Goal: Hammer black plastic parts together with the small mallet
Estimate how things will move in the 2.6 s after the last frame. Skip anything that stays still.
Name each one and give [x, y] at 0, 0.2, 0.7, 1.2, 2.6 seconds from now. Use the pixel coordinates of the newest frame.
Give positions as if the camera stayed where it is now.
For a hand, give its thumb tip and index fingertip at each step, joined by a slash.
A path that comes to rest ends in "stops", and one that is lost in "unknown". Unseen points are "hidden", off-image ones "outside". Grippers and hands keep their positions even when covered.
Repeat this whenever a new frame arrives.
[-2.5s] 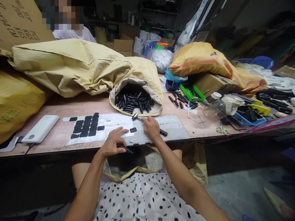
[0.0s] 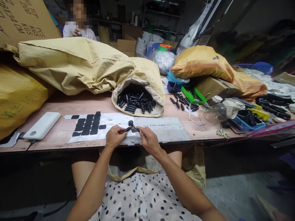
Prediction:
small metal mallet with black handle: [139, 131] [139, 131] [152, 125] stops
left hand: [125, 132]/[126, 131] [125, 132]/[126, 131] [125, 130]/[125, 131] [121, 127]/[120, 134] [132, 126]/[131, 127]
right hand: [140, 133]/[134, 127] [141, 132]/[135, 127] [147, 122]/[142, 118] stops

